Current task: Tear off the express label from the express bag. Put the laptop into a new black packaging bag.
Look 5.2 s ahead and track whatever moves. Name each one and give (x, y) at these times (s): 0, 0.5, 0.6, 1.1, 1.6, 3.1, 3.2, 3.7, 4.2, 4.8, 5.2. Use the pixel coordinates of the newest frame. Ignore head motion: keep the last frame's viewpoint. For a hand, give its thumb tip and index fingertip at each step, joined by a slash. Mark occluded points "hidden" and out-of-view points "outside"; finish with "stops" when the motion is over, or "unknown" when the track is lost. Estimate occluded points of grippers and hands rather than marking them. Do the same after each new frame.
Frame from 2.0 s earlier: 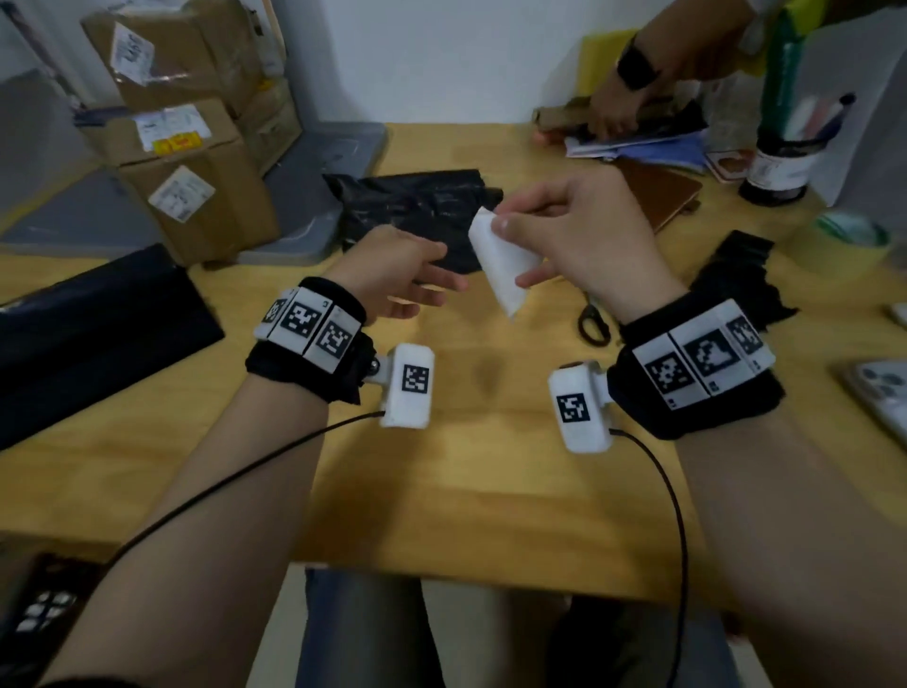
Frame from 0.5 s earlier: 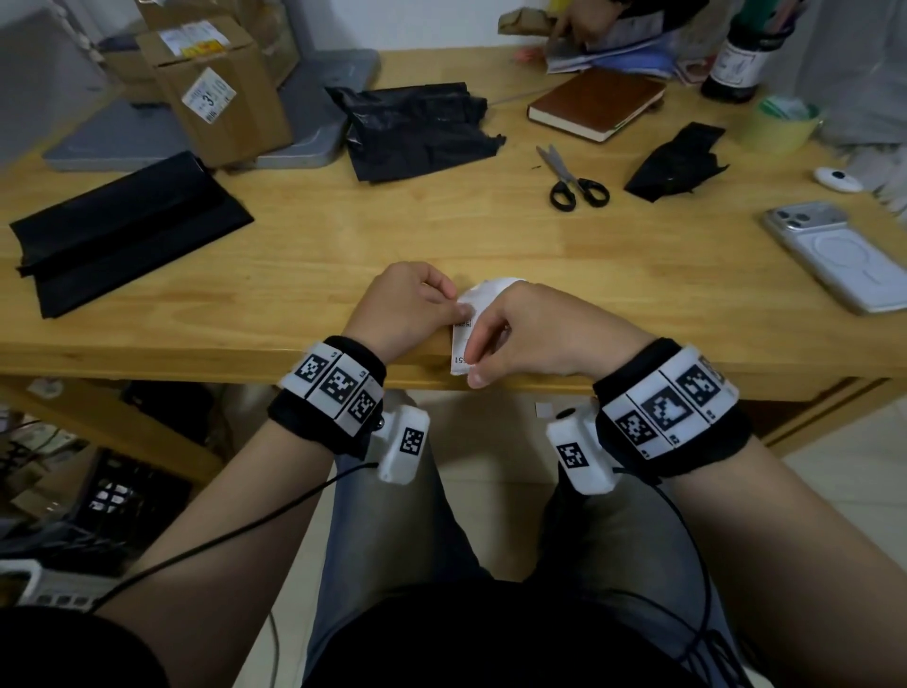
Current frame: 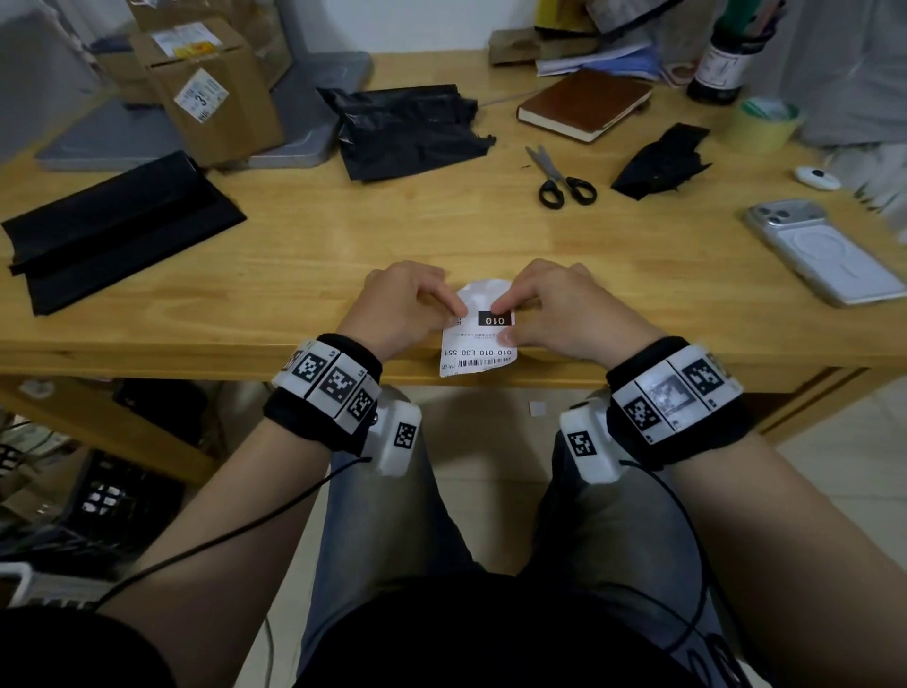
torn crumpled black express bag: (407, 132) (407, 132) (407, 132) (407, 132) (412, 134) (661, 122) stops
folded bundle of black packaging bags: (120, 228) (120, 228) (120, 228) (120, 228) (120, 228) (120, 228) (120, 228) (120, 228) (106, 241) (115, 241) (273, 258)
left hand: (455, 321)/(466, 312) (455, 295)/(455, 275) (442, 254)/(446, 252) (417, 150)/(412, 150) (400, 155)/(375, 133) (489, 86)/(493, 75) (443, 100)/(452, 87) (273, 148)/(278, 141) (197, 153)/(209, 181) (218, 166)/(228, 198) (334, 143)/(334, 184)
right hand: (496, 334)/(491, 307) (498, 299)/(502, 280) (496, 266)/(502, 268) (466, 134)/(463, 148) (430, 150)/(436, 91) (564, 73)/(564, 79) (510, 77)/(511, 89) (309, 156)/(320, 167) (228, 196)/(238, 201) (253, 220)/(249, 229) (376, 196)/(380, 210)

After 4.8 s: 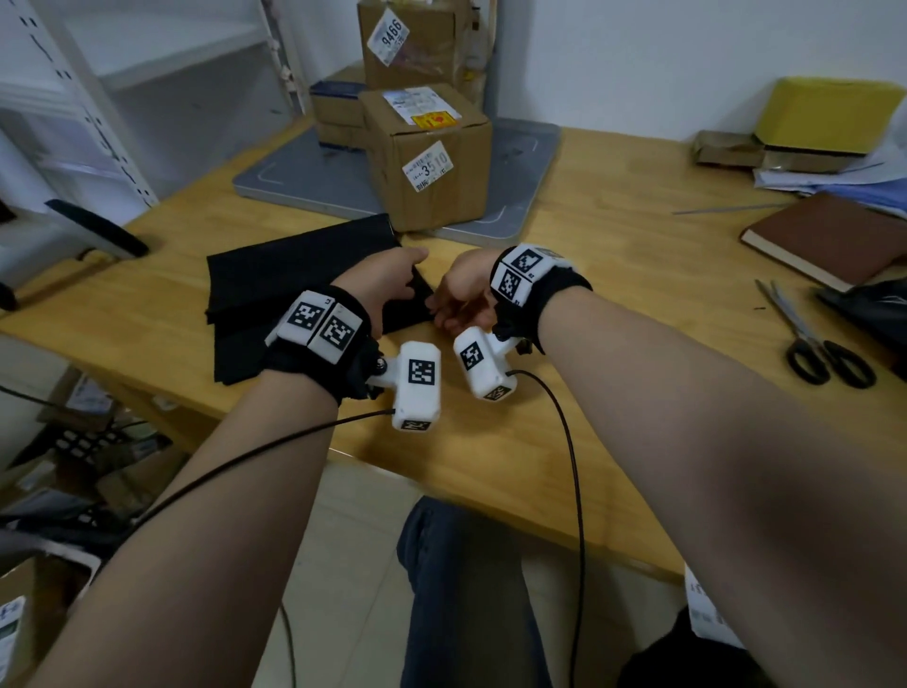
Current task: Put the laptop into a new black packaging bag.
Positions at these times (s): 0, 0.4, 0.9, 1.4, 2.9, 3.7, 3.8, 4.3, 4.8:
folded bundle of black packaging bags: (291, 291) (442, 345) (628, 327) (626, 330) (609, 336) (602, 337) (604, 341) (599, 346) (589, 363)
left hand: (429, 250)/(418, 275) (577, 261)/(543, 290) (674, 292)/(661, 290) (643, 317)/(633, 296) (623, 310)/(603, 302) (632, 280)/(626, 283) (636, 263)/(630, 267) (640, 265)/(622, 276) (607, 260)/(601, 266)
right hand: (436, 304)/(434, 317) (581, 310)/(588, 331) (747, 298)/(747, 309) (717, 310)/(717, 325) (661, 297)/(654, 315) (638, 283)/(648, 291) (633, 276)/(648, 284) (625, 280)/(622, 285) (633, 284)/(642, 288)

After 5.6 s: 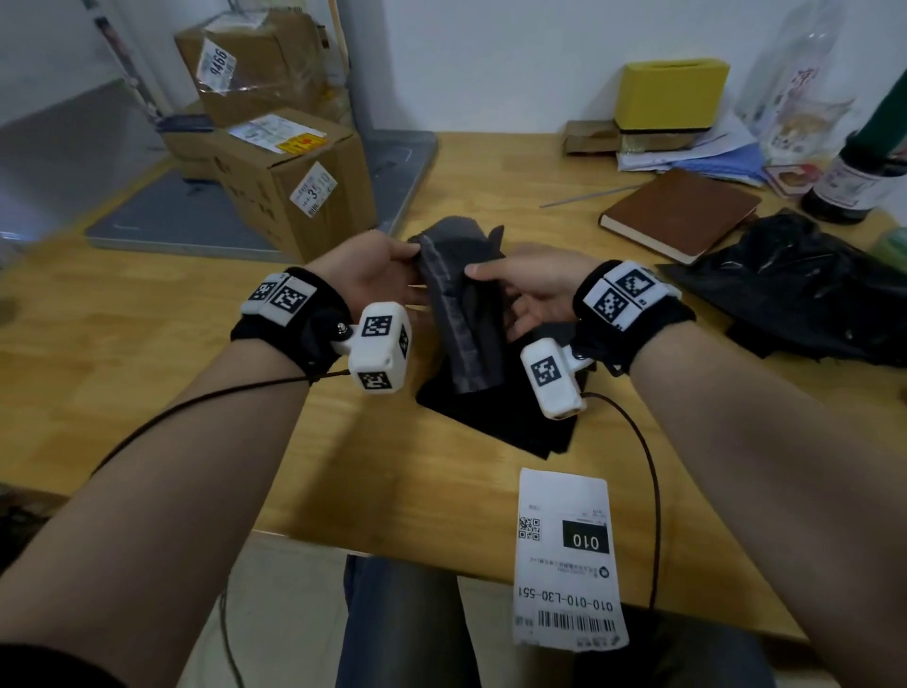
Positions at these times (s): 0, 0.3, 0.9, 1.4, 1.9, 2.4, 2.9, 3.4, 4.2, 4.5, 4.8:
folded bundle of black packaging bags: (489, 409) (499, 409) (552, 379) (562, 374) (529, 377) (460, 336) (348, 280) (165, 321) (197, 325) stops
new black packaging bag: (462, 301) (477, 308) (550, 166) (683, 262) (599, 275) (597, 260) (558, 270) (551, 267) (608, 230) (600, 178) (503, 84)
left hand: (422, 255)/(447, 268) (441, 239)/(473, 253) (483, 105)/(508, 105) (560, 326)/(549, 330) (552, 356)/(542, 339) (478, 326)/(466, 351) (395, 339)/(397, 336) (309, 319)/(296, 318) (592, 125)/(581, 112) (551, 53)/(567, 25) (443, 76)/(446, 53)
right hand: (467, 274)/(466, 297) (491, 258)/(501, 283) (548, 184)/(550, 183) (658, 263)/(646, 284) (594, 270)/(572, 293) (631, 219)/(623, 239) (600, 235)/(590, 240) (594, 230)/(585, 243) (599, 233)/(598, 228) (613, 211)/(613, 218) (592, 145)/(571, 126)

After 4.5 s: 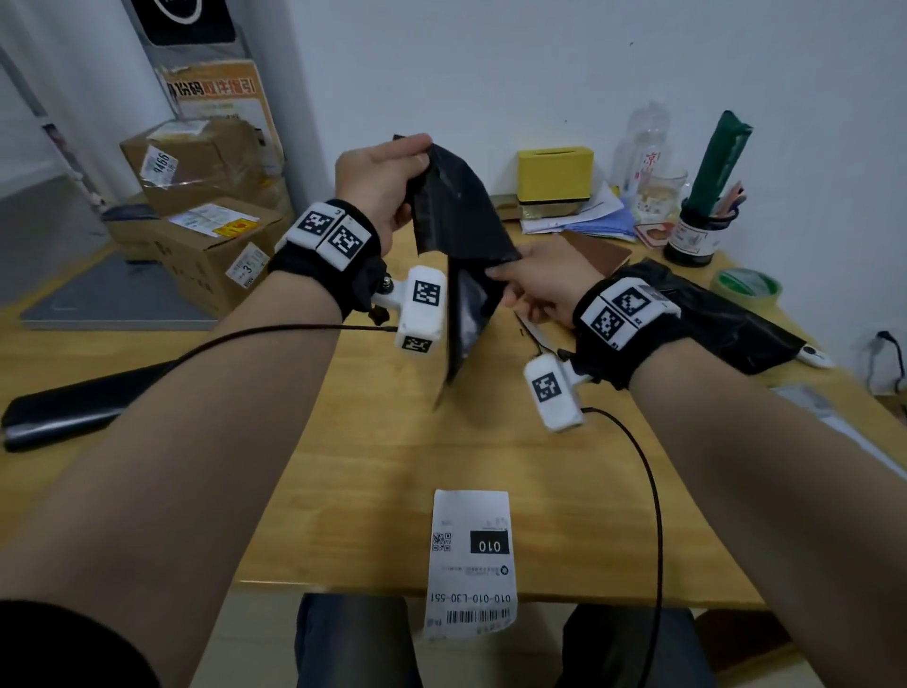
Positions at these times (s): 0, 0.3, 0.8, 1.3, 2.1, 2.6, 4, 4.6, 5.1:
new black packaging bag: (462, 248) (386, 184) (421, 303) (469, 295) (469, 295) (469, 295) (469, 295) (469, 295) (438, 317)
brown leather notebook: (601, 252) (601, 252) (601, 252) (601, 252) (601, 252) (601, 252) (544, 196) (481, 261) (508, 269)
left hand: (423, 161)/(431, 143) (346, 178)/(346, 161) (407, 338)/(412, 344) (451, 329)/(458, 329) (490, 281)/(489, 282) (512, 284)/(511, 284) (493, 224)/(492, 228) (455, 293)/(448, 302) (405, 341)/(389, 339)
right hand: (490, 270)/(491, 275) (472, 221)/(455, 207) (473, 310)/(465, 304) (493, 320)/(495, 321) (576, 261)/(565, 261) (578, 285)/(576, 287) (586, 255)/(585, 266) (541, 265)/(534, 270) (559, 289)/(540, 295)

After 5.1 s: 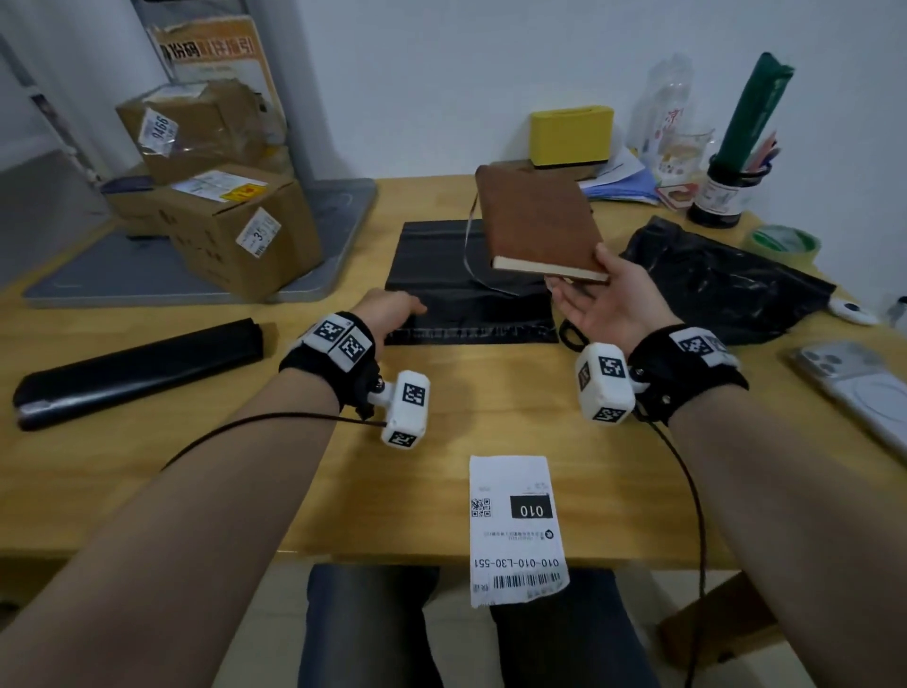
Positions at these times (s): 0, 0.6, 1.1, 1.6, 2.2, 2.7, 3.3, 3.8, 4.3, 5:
new black packaging bag: (461, 281) (470, 288) (464, 287) (462, 284) (453, 264) (467, 265) (478, 271) (482, 272) (473, 255) (470, 287)
brown leather notebook: (540, 223) (546, 228) (557, 223) (569, 224) (578, 326) (549, 357) (543, 320) (490, 312) (467, 291) (474, 314)
left hand: (428, 306)/(409, 306) (478, 328)/(482, 307) (471, 328)/(468, 314) (468, 308)/(437, 316) (463, 312)/(438, 322) (464, 291)/(453, 305) (483, 292)/(473, 287) (488, 293)/(481, 289) (473, 268)/(469, 267) (402, 288)/(390, 295)
right hand: (591, 246)/(568, 254) (588, 250)/(567, 255) (593, 251)/(570, 255) (634, 237)/(618, 248) (653, 277)/(654, 295) (618, 303)/(628, 323) (600, 297)/(610, 308) (521, 293)/(522, 290) (503, 277)/(501, 275) (548, 294)/(548, 301)

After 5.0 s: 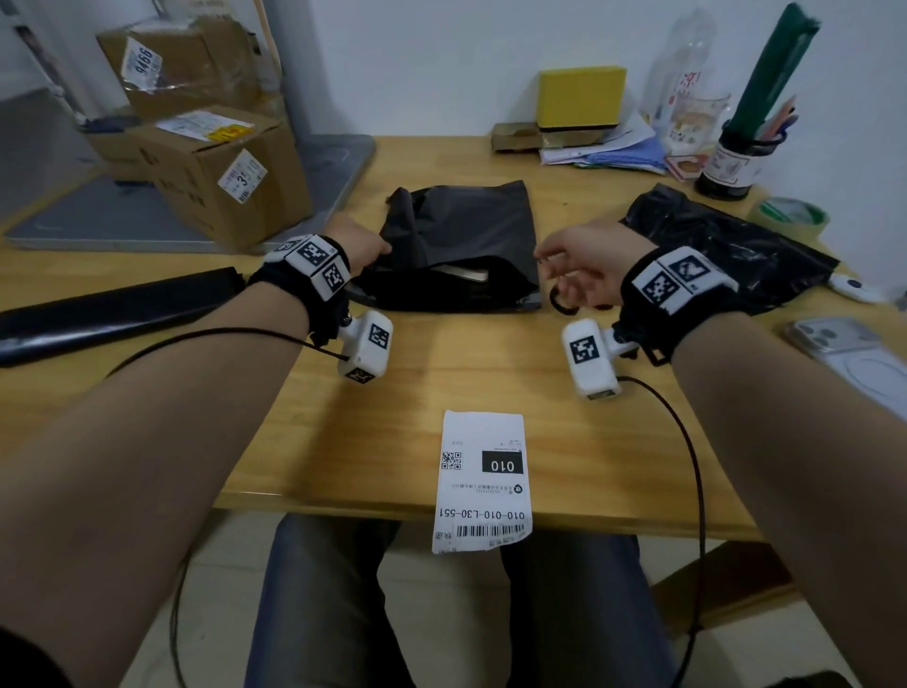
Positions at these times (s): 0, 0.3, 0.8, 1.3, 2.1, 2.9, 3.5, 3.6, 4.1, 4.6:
new black packaging bag: (459, 244) (455, 245) (454, 225) (460, 69) (474, 175) (476, 233) (465, 240) (461, 237) (466, 221) (470, 225)
brown leather notebook: (461, 271) (459, 273) (480, 264) hidden hidden hidden hidden hidden hidden hidden
left hand: (389, 242)/(376, 249) (381, 276)/(358, 280) (365, 225)/(369, 233) outside (382, 148)/(391, 147) (385, 280)/(388, 287) (389, 300)/(389, 301) (389, 297)/(389, 297) (398, 290)/(400, 289) (405, 288)/(407, 288)
right hand: (538, 253)/(538, 261) (523, 289)/(543, 303) (523, 228)/(525, 238) outside (566, 137)/(570, 144) (562, 276)/(567, 289) (483, 246)/(494, 263) (450, 260)/(460, 271) (385, 282)/(401, 292) (400, 268)/(408, 281)

